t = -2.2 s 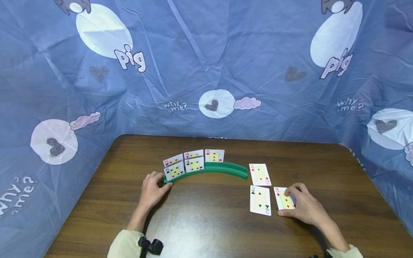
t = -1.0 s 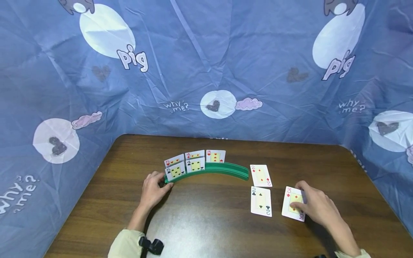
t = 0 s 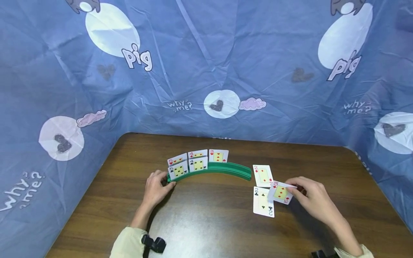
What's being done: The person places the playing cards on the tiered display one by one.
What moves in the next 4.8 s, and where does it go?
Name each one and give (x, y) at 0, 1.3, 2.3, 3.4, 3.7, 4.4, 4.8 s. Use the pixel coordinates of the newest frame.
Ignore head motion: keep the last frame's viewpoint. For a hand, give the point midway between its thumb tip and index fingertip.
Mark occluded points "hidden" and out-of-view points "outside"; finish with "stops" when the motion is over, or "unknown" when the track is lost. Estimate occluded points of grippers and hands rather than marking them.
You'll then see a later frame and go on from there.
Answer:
three of diamonds playing card: (281, 192) (228, 161) (220, 164) stops
right hand: (281, 183) (230, 152) (219, 157) (236, 155) (251, 158) (264, 165) (260, 172)

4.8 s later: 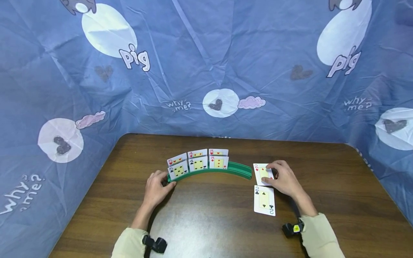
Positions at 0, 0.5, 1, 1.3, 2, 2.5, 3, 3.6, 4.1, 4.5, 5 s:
right hand: (261, 171) (257, 174) (256, 174) (257, 174) (256, 174) (256, 174) (256, 174) (257, 169) (259, 169) (264, 166) (270, 166)

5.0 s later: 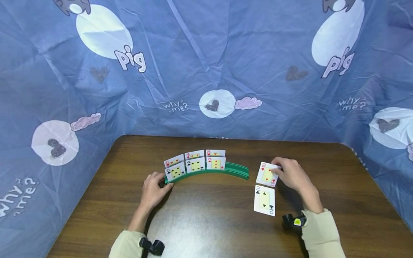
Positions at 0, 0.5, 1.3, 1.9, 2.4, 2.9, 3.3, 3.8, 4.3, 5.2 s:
two of diamonds playing card: (268, 174) (267, 165) (246, 157) (240, 157) stops
right hand: (267, 166) (265, 157) (245, 150) (239, 150) (236, 152) (239, 153) (250, 156) (257, 165) (257, 180) (260, 195)

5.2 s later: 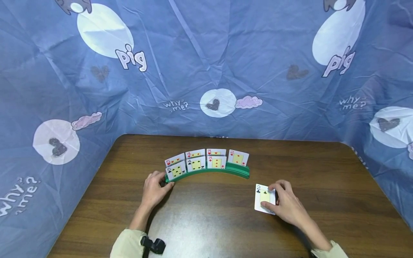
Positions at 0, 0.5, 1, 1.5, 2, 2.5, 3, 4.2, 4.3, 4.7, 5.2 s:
two of clubs playing card: (265, 199) (264, 198) (264, 197) (265, 197) (265, 197) (266, 198) (270, 198) (263, 175) (260, 172) (249, 165) (241, 164)
right hand: (261, 194) (256, 197) (256, 197) (256, 197) (256, 196) (260, 190) (265, 189) (264, 170) (262, 167) (251, 159) (242, 157)

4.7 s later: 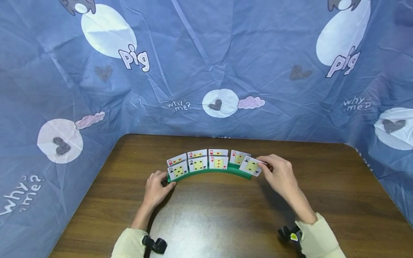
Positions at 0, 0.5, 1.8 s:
two of clubs playing card: (251, 166) (243, 165) (240, 167)
right hand: (253, 160) (244, 158) (239, 162)

